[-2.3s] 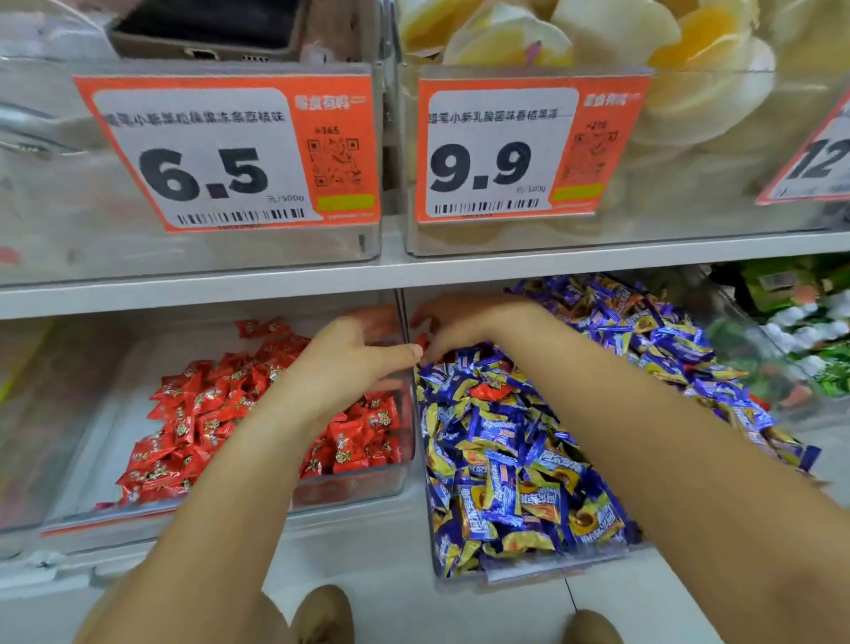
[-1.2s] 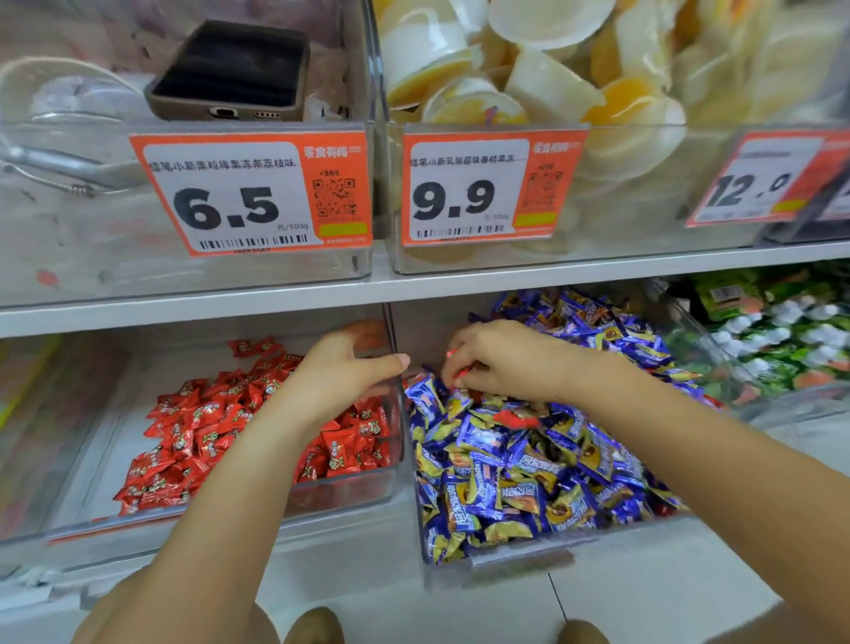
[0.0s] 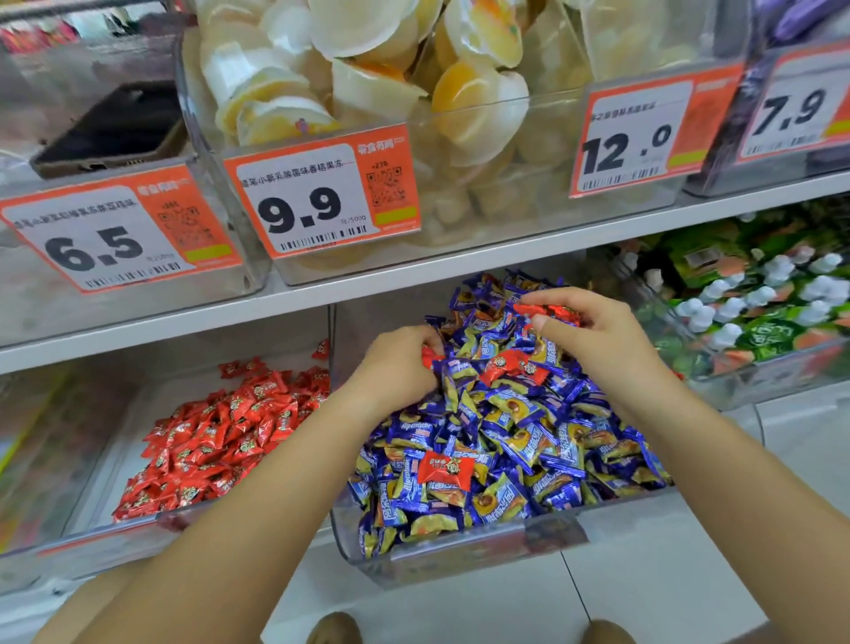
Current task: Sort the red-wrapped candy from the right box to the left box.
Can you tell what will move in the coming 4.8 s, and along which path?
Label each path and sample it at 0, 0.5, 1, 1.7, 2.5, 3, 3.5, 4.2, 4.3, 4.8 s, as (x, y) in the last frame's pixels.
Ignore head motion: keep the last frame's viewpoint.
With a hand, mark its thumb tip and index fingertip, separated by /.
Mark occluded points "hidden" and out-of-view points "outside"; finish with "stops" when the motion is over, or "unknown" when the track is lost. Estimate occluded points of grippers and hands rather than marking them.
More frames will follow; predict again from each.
handful of red-wrapped candies: (550, 315) (558, 301) (618, 301) (577, 306) (518, 332) (511, 322) (511, 376) (336, 399) (273, 404) hidden
handful of red-wrapped candies: (430, 355) (476, 332) (501, 351) (469, 358) (452, 348) (448, 330) (404, 374) (219, 392) (202, 395) hidden
left hand: (426, 375)/(442, 355) (512, 352)/(505, 332) (511, 358)/(503, 341) (475, 367)/(468, 353) (457, 346)/(449, 333) (460, 334)/(448, 324) (427, 371)/(416, 362) (241, 364)/(245, 368) (220, 361)/(228, 369) (146, 395)/(168, 370)
right hand: (532, 314)/(519, 298) (547, 311)/(537, 289) (575, 284)/(604, 318) (551, 316)/(551, 305) (501, 335)/(494, 329) (489, 322)/(490, 328) (484, 363)/(492, 366) (308, 394)/(312, 401) (249, 401)/(246, 400) (207, 377)/(256, 349)

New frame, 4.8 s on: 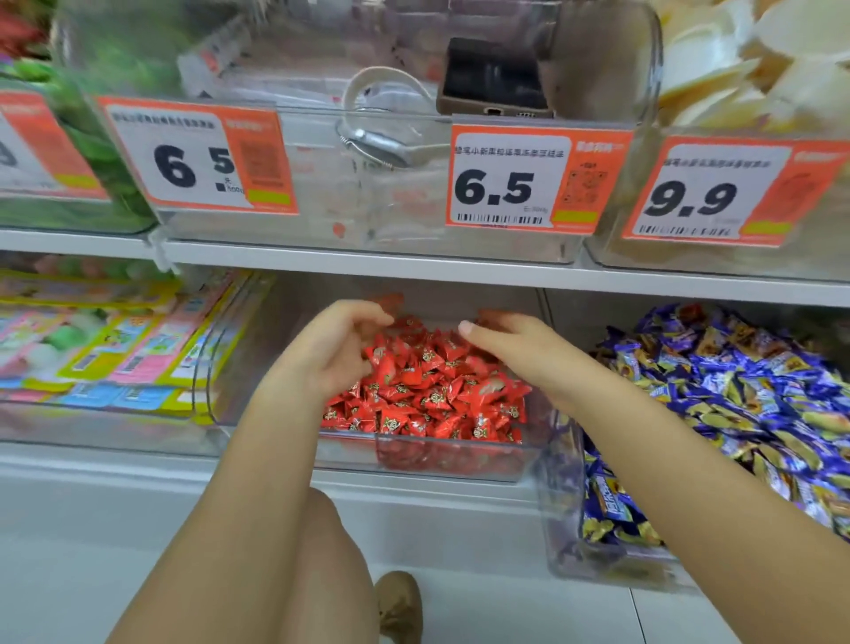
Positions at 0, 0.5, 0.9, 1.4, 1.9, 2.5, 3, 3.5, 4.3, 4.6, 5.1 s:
left hand: (396, 326)/(401, 308) (470, 341)/(496, 322) (613, 338)/(597, 313) (824, 482)/(787, 378) outside (842, 460)/(838, 450) outside outside/(822, 472) (757, 416)/(774, 361) (749, 393)/(755, 379) (739, 427)/(728, 395)
right hand: (452, 326)/(470, 312) (712, 380)/(681, 376) (744, 455)/(735, 377) (708, 422)/(711, 352) outside outside outside outside outside outside/(846, 427) (816, 502)/(802, 466)

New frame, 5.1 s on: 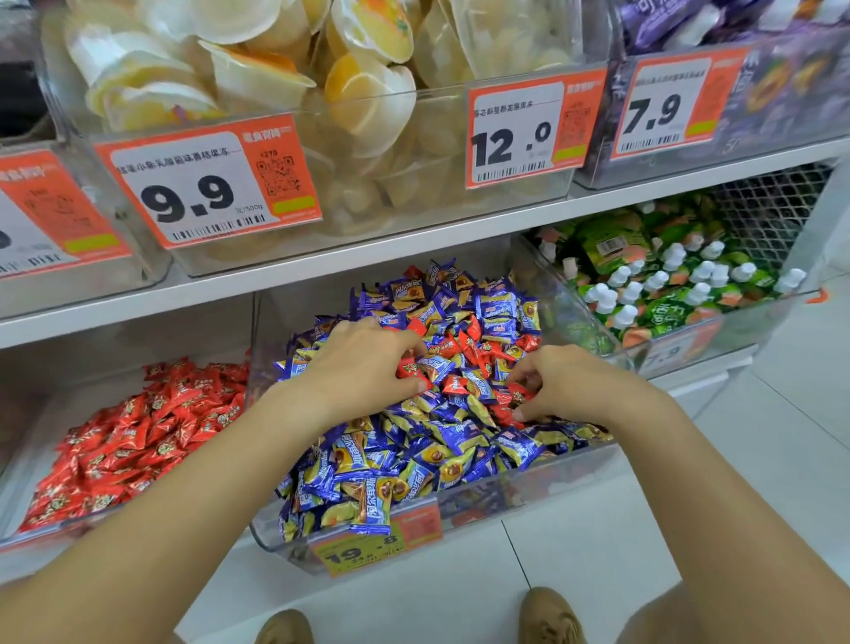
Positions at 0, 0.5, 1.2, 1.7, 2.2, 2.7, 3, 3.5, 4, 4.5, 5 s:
handful of red-wrapped candies: (410, 368) (323, 324) (340, 323) (354, 360) (322, 316) (356, 304) (413, 343) (402, 334) (395, 339) (405, 353) (395, 352)
handful of red-wrapped candies: (519, 390) (519, 386) (519, 380) (500, 366) (514, 353) (485, 345) (509, 332) (459, 344) (518, 373) (479, 370) (469, 365)
left hand: (433, 372)/(431, 345) (340, 333)/(355, 334) (373, 314)/(389, 321) (382, 380)/(386, 362) (351, 311)/(357, 315) (380, 299)/(372, 325) (409, 360)/(428, 321) (414, 340)/(433, 334) (425, 359)/(403, 341) (415, 366)/(424, 351) (412, 369)/(421, 347)
right hand: (506, 413)/(506, 383) (537, 344)/(542, 362) (498, 389)/(505, 393) (479, 317)/(521, 355) (479, 295)/(513, 331) (457, 338)/(463, 329) (482, 324)/(484, 318) (440, 341)/(438, 330) (483, 339)/(482, 337) (443, 347)/(437, 345) (438, 348)/(458, 336)

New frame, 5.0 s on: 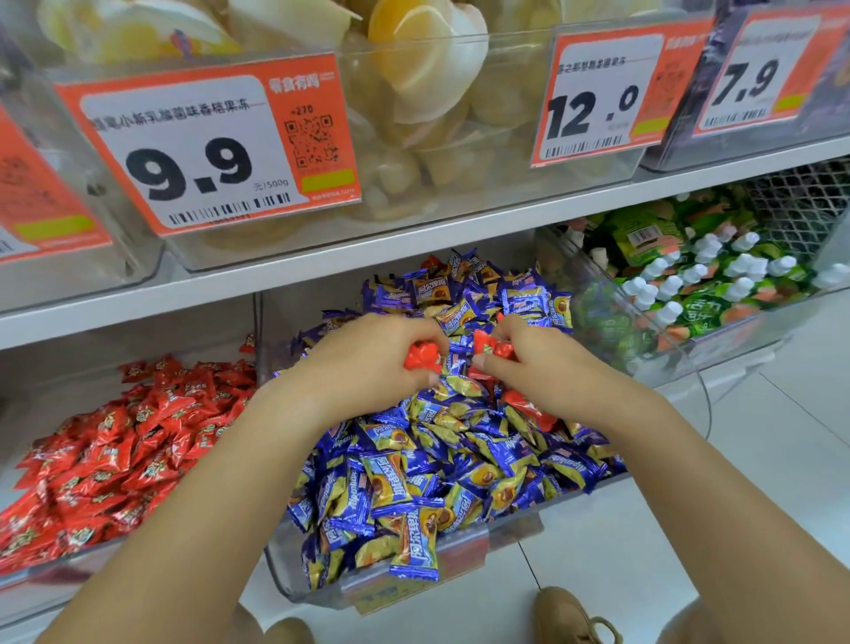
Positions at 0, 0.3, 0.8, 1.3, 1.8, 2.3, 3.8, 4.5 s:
handful of red-wrapped candies: (424, 356) (426, 345) (118, 422) outside outside hidden hidden hidden
handful of red-wrapped candies: (505, 369) (531, 354) (334, 420) (118, 429) hidden hidden hidden hidden
handful of red-wrapped candies: hidden hidden hidden hidden hidden hidden (520, 352) (501, 329)
left hand: (444, 375)/(453, 350) (444, 364)/(443, 334) (185, 452)/(182, 414) (30, 421)/(51, 407) outside/(15, 404) outside/(32, 466) (495, 335)/(530, 334) (509, 329)/(500, 328)
right hand: (471, 350)/(489, 336) (500, 320)/(510, 319) (276, 387)/(285, 402) (84, 405)/(67, 415) (148, 367)/(169, 370) (117, 418)/(113, 408) (561, 358)/(552, 355) (557, 408)/(549, 414)

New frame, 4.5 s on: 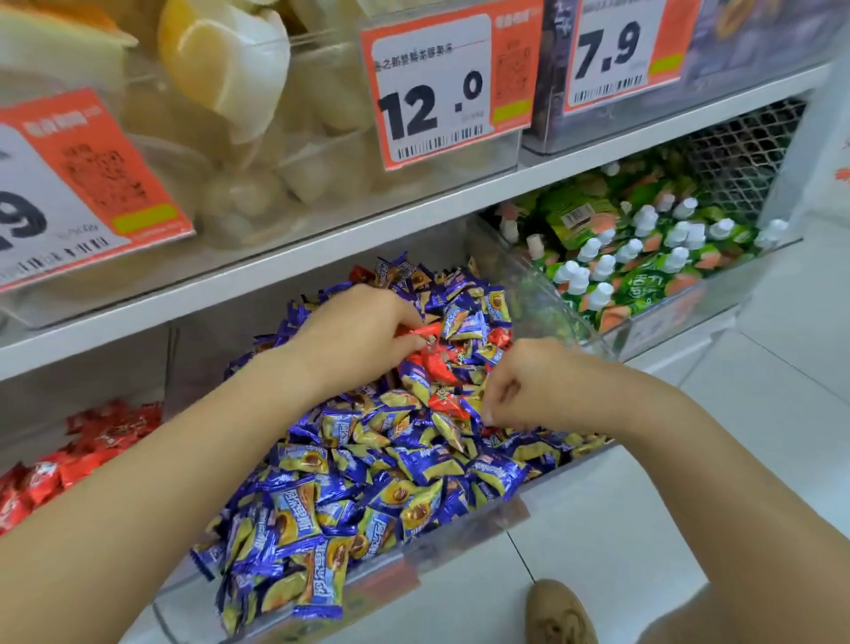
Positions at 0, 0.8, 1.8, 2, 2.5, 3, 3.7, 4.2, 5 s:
handful of red-wrapped candies: (425, 335) (349, 358) (359, 361) (360, 362) (373, 361) (497, 364) (429, 351) (397, 344) (394, 346)
handful of red-wrapped candies: hidden (485, 339) (468, 315) (462, 345) (496, 319) (551, 348) (519, 354) (515, 347) (508, 337)
left hand: (431, 334)/(426, 333) (358, 345)/(362, 335) (361, 344)/(367, 340) (368, 349)/(372, 345) (377, 342)/(413, 331) (508, 361)/(517, 359) (428, 337)/(447, 354) (432, 362)/(425, 324) (447, 391)/(415, 393)
right hand: (487, 410)/(481, 417) (474, 343)/(477, 330) (424, 320)/(451, 332) (432, 348)/(443, 348) (460, 335)/(460, 321) (559, 342)/(528, 306) (516, 363)/(508, 367) (481, 375)/(473, 380) (491, 342)/(486, 326)

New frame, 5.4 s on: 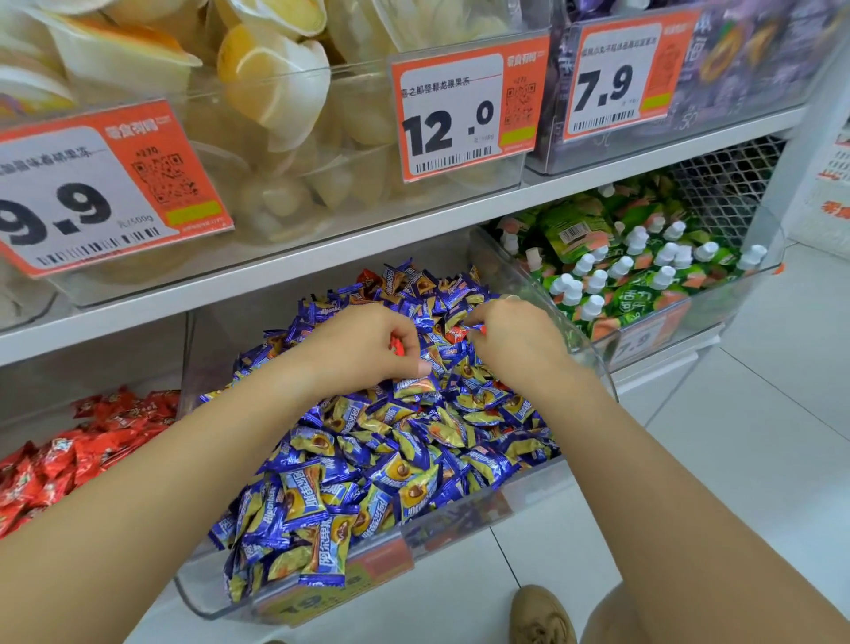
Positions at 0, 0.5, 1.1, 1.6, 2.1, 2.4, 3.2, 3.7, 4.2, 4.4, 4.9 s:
handful of red-wrapped candies: (397, 345) (357, 346) (359, 407) (371, 323) (372, 312) (372, 306) outside hidden hidden hidden hidden
handful of red-wrapped candies: (478, 331) (449, 337) (479, 349) (474, 339) (459, 341) (459, 344) (51, 408) hidden hidden hidden hidden
left hand: (436, 365)/(414, 367) (392, 337)/(361, 353) (399, 411)/(351, 392) (397, 309)/(389, 331) (378, 267)/(372, 264) (402, 298)/(393, 303) outside (11, 448)/(39, 418) (113, 483)/(127, 423) (84, 453)/(79, 407) (242, 393)/(276, 381)
right hand: (477, 326)/(470, 317) (468, 337)/(471, 346) (458, 360)/(456, 334) (453, 349)/(454, 338) (443, 348)/(448, 339) (437, 353)/(443, 343) (20, 427)/(3, 450) (24, 435)/(44, 440) (155, 451)/(145, 430) (140, 453)/(133, 433) (390, 370)/(375, 363)

